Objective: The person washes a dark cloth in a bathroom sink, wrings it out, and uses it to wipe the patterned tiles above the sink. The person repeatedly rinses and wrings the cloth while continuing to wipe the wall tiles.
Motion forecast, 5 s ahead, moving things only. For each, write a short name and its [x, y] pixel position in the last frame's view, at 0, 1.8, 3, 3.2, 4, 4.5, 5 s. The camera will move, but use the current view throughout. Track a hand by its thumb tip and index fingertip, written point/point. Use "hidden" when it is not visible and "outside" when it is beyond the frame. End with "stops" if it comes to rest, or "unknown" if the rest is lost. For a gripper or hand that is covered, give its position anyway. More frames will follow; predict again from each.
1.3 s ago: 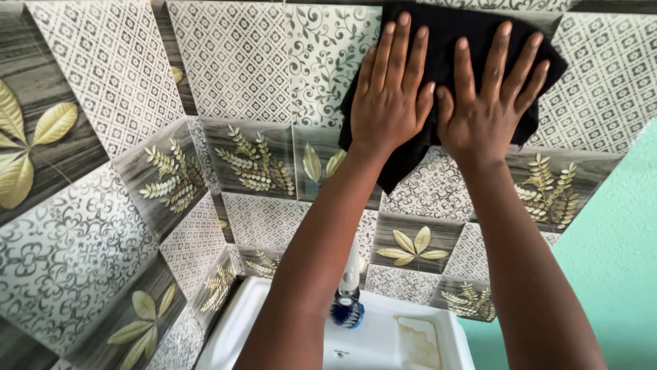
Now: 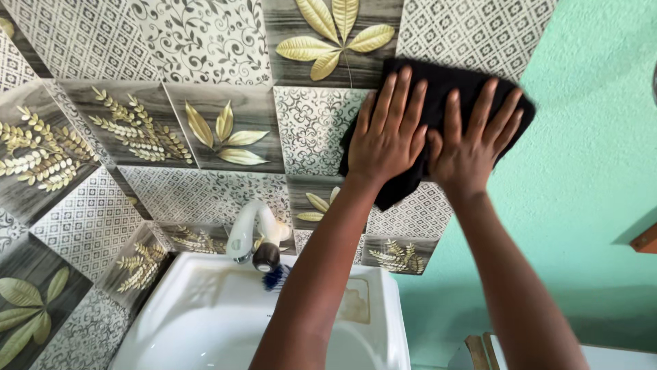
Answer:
black cloth: [433, 118] [362, 67] [314, 126] [228, 15] [220, 154] [222, 222] [114, 68]
left hand: [424, 123]/[420, 83] [351, 47]/outside [294, 103]/[301, 85] [225, 10]/outside [218, 158]/[238, 138] [219, 218]/[228, 199] [95, 60]/[54, 23]
right hand: [433, 128]/[456, 90] [372, 47]/[377, 2] [339, 116]/[324, 86] [257, 17]/outside [232, 167]/[254, 145] [238, 232]/[233, 205] [110, 81]/[83, 33]

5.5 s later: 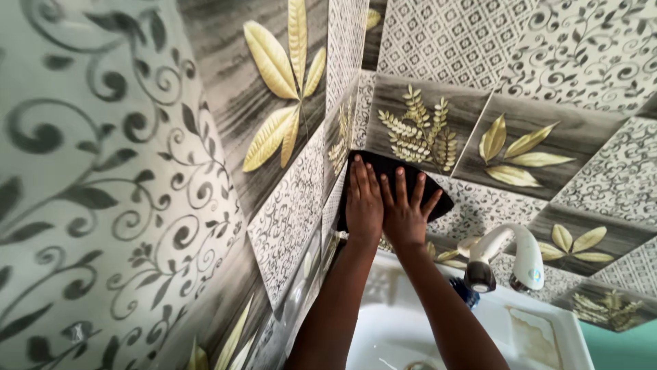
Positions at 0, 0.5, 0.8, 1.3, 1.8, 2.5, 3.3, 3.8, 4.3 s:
black cloth: [390, 192] [384, 260] [546, 134] [427, 222] [386, 283] [373, 238] [482, 358] [499, 242] [512, 251]
left hand: [374, 184]/[365, 163] [385, 261]/[386, 245] [486, 141]/[520, 112] [416, 238]/[440, 219] [383, 274]/[394, 263] [366, 250]/[361, 229] [466, 332]/[491, 312] [492, 206]/[495, 200] [518, 237]/[508, 225]
right hand: [387, 202]/[385, 176] [409, 254]/[396, 237] [515, 139]/[531, 107] [420, 234]/[446, 221] [387, 282]/[393, 264] [378, 248]/[367, 228] outside/[515, 335] [534, 228]/[527, 231] [543, 249]/[535, 241]

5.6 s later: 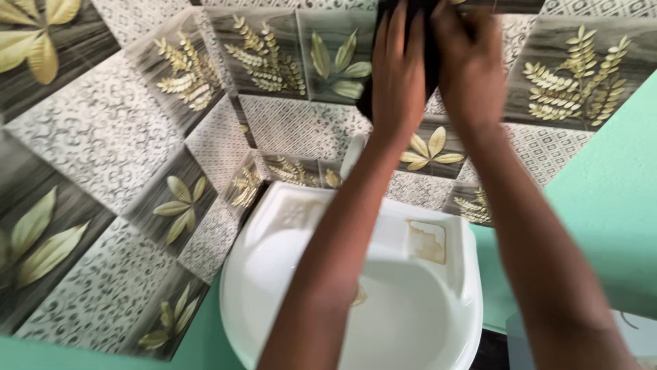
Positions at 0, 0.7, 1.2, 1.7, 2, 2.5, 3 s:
black cloth: [419, 57] [398, 212] [511, 72] [445, 198] [435, 213] [547, 96] [451, 228]
left hand: [411, 55]/[415, 15] [399, 219]/[398, 205] [492, 93]/[501, 57] [424, 211]/[438, 192] [423, 238]/[435, 212] [508, 126]/[546, 93] [435, 241]/[453, 227]
right hand: [446, 51]/[440, 27] [417, 225]/[404, 208] [505, 124]/[528, 75] [459, 217]/[451, 197] [468, 236]/[454, 217] [551, 140]/[561, 105] [463, 252]/[462, 234]

